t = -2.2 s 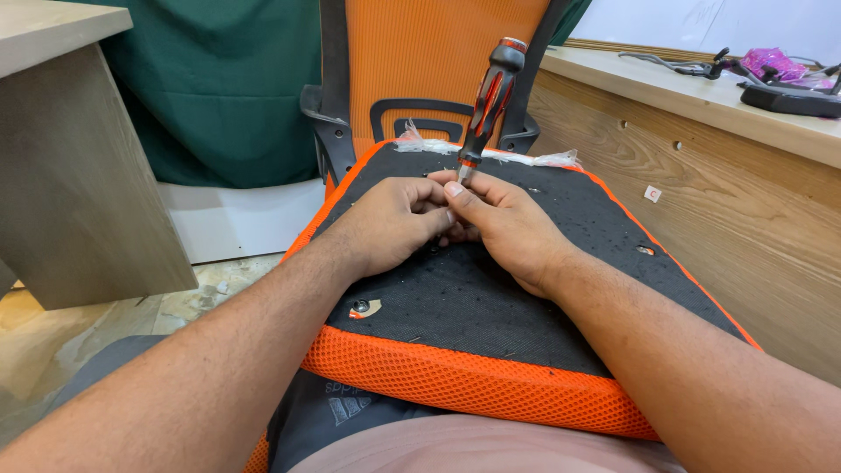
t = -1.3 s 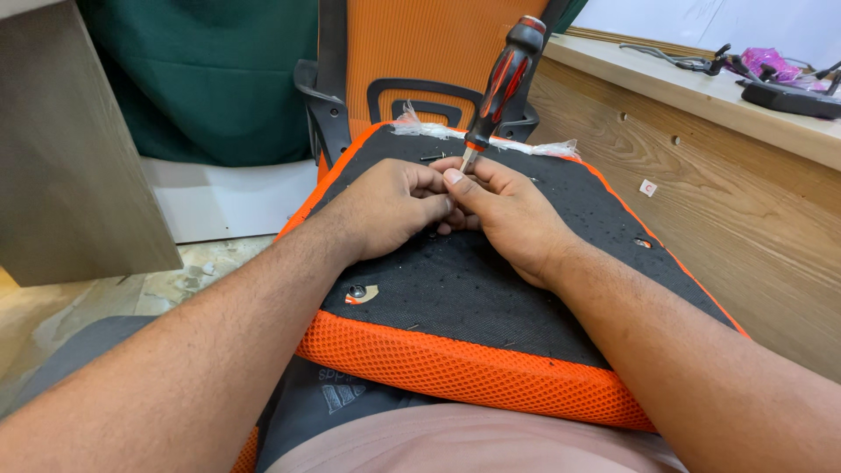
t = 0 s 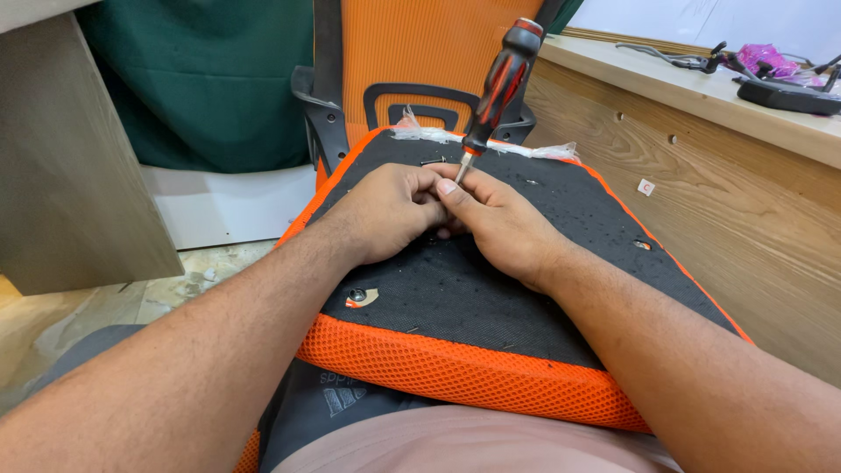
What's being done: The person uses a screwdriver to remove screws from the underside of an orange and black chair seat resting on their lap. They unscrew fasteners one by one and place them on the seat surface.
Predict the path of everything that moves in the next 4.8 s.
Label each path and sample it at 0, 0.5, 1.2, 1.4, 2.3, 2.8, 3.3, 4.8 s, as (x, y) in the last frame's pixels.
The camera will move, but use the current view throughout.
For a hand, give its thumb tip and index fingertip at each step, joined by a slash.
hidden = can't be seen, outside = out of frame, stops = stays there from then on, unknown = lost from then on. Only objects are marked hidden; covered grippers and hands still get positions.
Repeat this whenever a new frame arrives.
red and black screwdriver: (481, 131) (470, 131) (460, 128) (453, 124) (466, 128) (464, 126) (463, 126) (481, 126)
right hand: (443, 185)/(418, 178) (444, 185)/(420, 172) (448, 174)/(425, 173) (452, 178)/(428, 172) (452, 172)/(431, 182) (454, 173)/(427, 175) (443, 185)/(434, 171) (448, 181)/(437, 175)

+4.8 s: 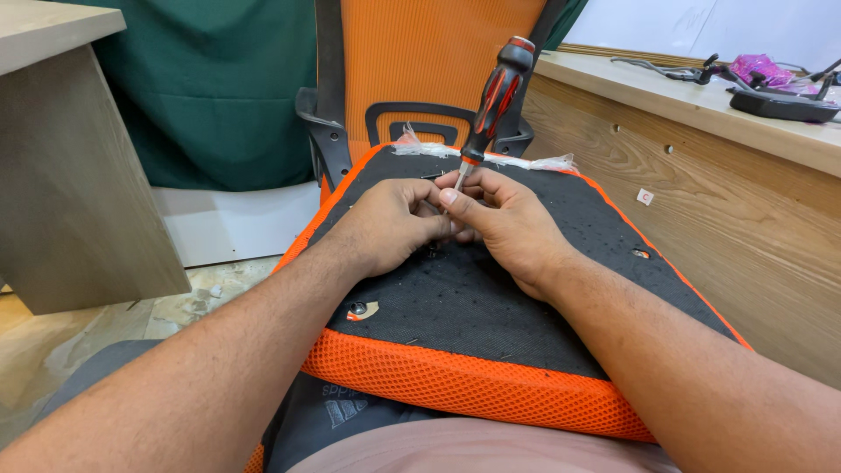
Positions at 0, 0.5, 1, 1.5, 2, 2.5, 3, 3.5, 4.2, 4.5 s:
red and black screwdriver: (478, 142) (475, 144) (480, 144) (486, 147) (516, 143) (471, 143) (406, 184) (412, 193) (418, 200) (418, 200)
left hand: (454, 221)/(454, 220) (451, 225)/(444, 223) (453, 225)/(443, 224) (458, 241)/(431, 240) (453, 258)/(426, 258) (437, 195)/(421, 182) (408, 176)/(400, 182) (407, 181)/(396, 174) (409, 195)/(398, 179) (410, 194)/(399, 182)
right hand: (448, 195)/(437, 190) (448, 192)/(431, 187) (450, 188)/(431, 187) (454, 188)/(437, 192) (479, 175)/(466, 193) (467, 190)/(469, 211) (453, 201)/(473, 175) (425, 252)/(422, 242) (426, 255)/(430, 241) (428, 251)/(423, 236)

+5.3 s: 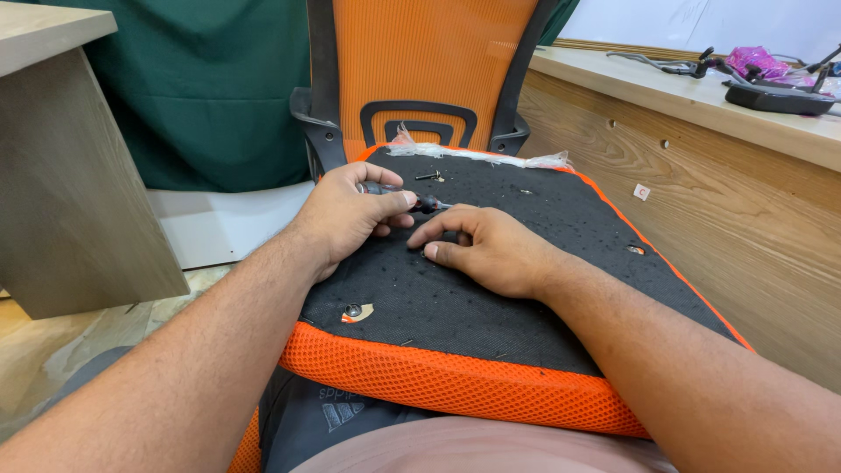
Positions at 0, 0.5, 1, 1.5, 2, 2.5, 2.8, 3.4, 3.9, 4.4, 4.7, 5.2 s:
orange and black chair seat: (478, 272) (478, 272) (478, 272) (478, 272) (478, 272) (478, 272) (478, 272) (478, 272) (478, 272) (478, 272) (478, 272) (489, 251)
left hand: (408, 199)/(398, 185) (408, 198)/(399, 185) (409, 198)/(399, 188) (409, 198)/(399, 185) (410, 198)/(401, 187) (410, 198)/(401, 187) (411, 198)/(402, 186) (411, 197)/(402, 186) (410, 197)/(401, 187) (410, 198)/(401, 186) (409, 197)/(400, 187) (415, 216)/(401, 193)
right hand: (425, 255)/(414, 246) (426, 255)/(427, 246) (428, 257)/(417, 237) (424, 256)/(415, 246) (427, 258)/(427, 249) (426, 256)/(421, 247) (424, 257)/(419, 248) (423, 254)/(418, 248) (425, 258)/(428, 248) (431, 251)/(429, 248) (448, 224)/(450, 234) (577, 220)/(559, 219)

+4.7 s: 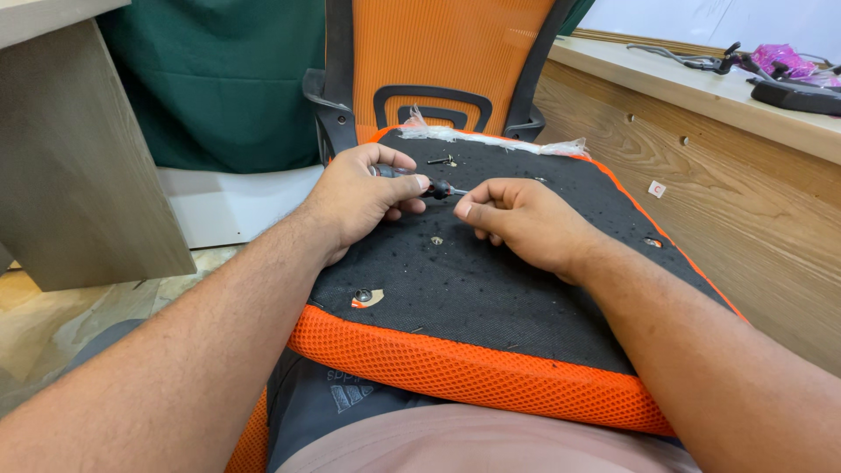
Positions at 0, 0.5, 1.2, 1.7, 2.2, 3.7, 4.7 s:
red and black screwdriver: (428, 187) (426, 187) (490, 174) (521, 208) (611, 134) (594, 146) (573, 142)
orange and black chair seat: (491, 259) (500, 240) (471, 238) stops
left hand: (421, 182)/(412, 171) (426, 202)/(413, 178) (482, 172)/(483, 161) (528, 179)/(523, 179) (543, 250)/(532, 242) (551, 256)/(530, 254) (558, 245)/(536, 248)
right hand: (459, 211)/(461, 221) (593, 212)/(574, 211) (553, 226)/(547, 194) (545, 225)/(536, 197) (609, 147)/(589, 149) (577, 172)/(565, 153) (557, 187)/(539, 191)

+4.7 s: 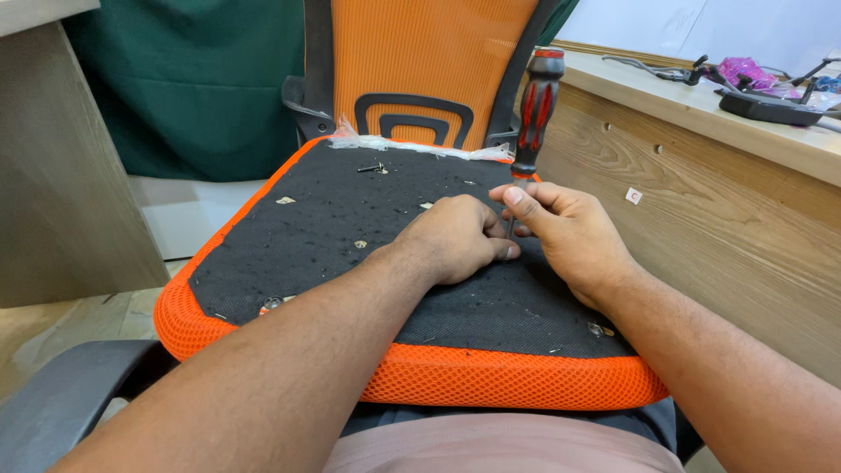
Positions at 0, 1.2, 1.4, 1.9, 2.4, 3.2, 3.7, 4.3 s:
red and black screwdriver: (527, 152) (559, 163) (563, 163) (558, 161) (556, 163) (558, 162) (533, 157) (529, 158)
left hand: (515, 256)/(495, 259) (533, 249)/(523, 233) (527, 249)/(518, 241) (522, 251)/(509, 237) (524, 255)/(509, 240) (520, 251)/(503, 244) (520, 242)/(506, 242) (525, 230)/(523, 231)
right hand: (511, 197)/(497, 201) (516, 200)/(487, 192) (516, 199)/(491, 194) (513, 200)/(487, 197) (514, 202)/(488, 197) (515, 200)/(491, 198) (518, 203)/(505, 198) (530, 193)/(508, 200)

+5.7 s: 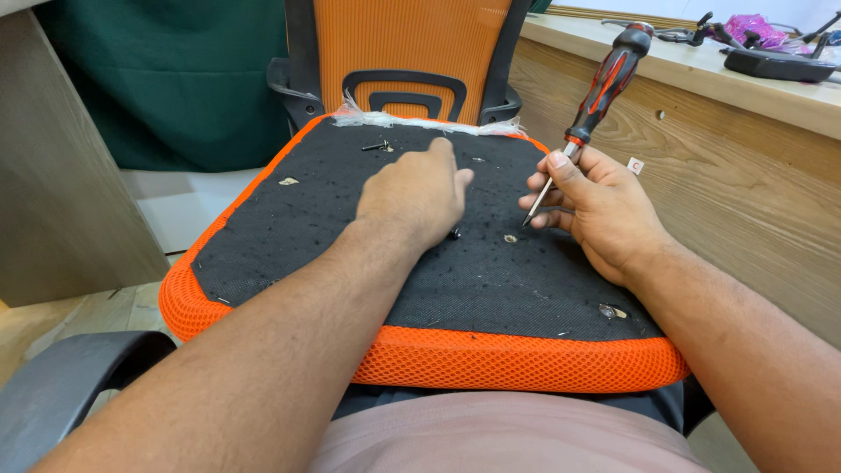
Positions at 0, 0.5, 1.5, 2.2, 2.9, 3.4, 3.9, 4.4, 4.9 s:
red and black screwdriver: (582, 125) (573, 128) (574, 129) (588, 120) (559, 126) (563, 127) (548, 128) (530, 127) (529, 127)
short black screw: (455, 233) hidden hidden (515, 231) hidden hidden (510, 233) stops
left hand: (463, 180)/(438, 178) (481, 243)/(462, 229) (508, 225)/(495, 225) (524, 230)/(505, 235) (521, 242)/(500, 235) (513, 239)/(498, 231) (479, 223)/(482, 220) (463, 218)/(465, 210) (464, 218)/(466, 211)
right hand: (556, 156)/(544, 171) (549, 161)/(538, 174) (550, 161)/(539, 171) (562, 151)/(547, 164) (533, 168)/(522, 177) (535, 167)/(524, 175) (523, 182)/(524, 186) (518, 188)/(510, 188) (515, 193)/(513, 185)

